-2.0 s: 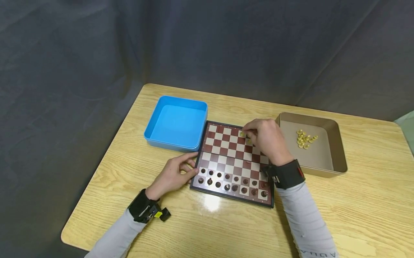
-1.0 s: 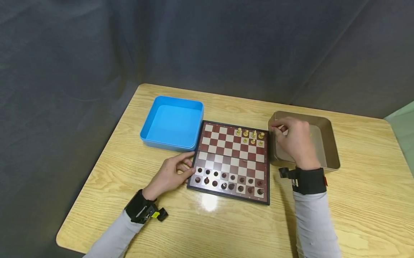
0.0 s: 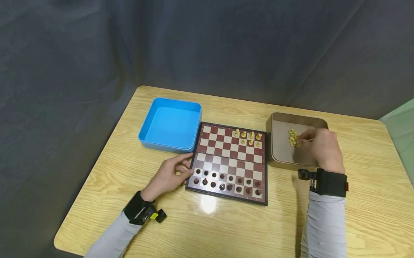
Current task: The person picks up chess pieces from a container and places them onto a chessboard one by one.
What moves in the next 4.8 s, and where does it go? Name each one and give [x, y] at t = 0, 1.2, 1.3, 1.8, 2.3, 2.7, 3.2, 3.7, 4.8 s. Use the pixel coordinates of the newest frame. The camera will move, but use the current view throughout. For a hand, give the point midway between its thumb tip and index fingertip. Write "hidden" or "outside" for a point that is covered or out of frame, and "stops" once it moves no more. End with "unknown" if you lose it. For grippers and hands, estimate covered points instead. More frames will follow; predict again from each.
gold chess pawn: hidden hidden hidden [300, 139] [286, 131] [270, 129] [256, 129] [242, 134] [236, 138]
right hand: [304, 141] [304, 144] [305, 143] [305, 135] [294, 127] [279, 124] [264, 127] [251, 132] [243, 138]

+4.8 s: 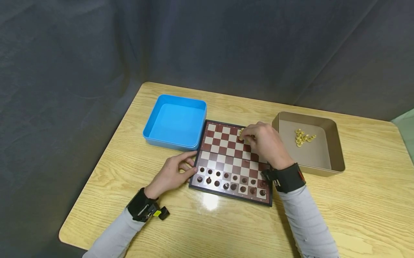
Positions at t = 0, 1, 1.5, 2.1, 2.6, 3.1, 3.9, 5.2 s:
right hand: [248, 138] [248, 137] [247, 137] [248, 137] [255, 131] [269, 125] [295, 118] [316, 132]

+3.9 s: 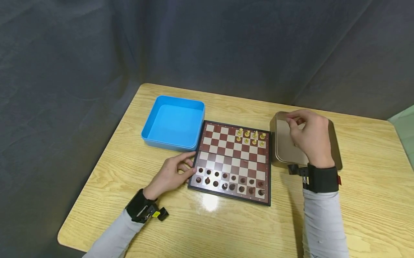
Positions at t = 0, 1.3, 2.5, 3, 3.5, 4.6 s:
right hand: [293, 118] [313, 132] [318, 138] [319, 138] [320, 130] unknown

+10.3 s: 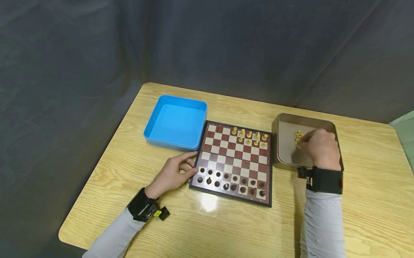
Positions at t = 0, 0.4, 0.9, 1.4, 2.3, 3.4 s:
gold chess pawn: hidden hidden hidden hidden [297, 134] [257, 123]
right hand: [307, 144] [306, 145] [304, 146] [304, 146] [305, 136] [267, 121]

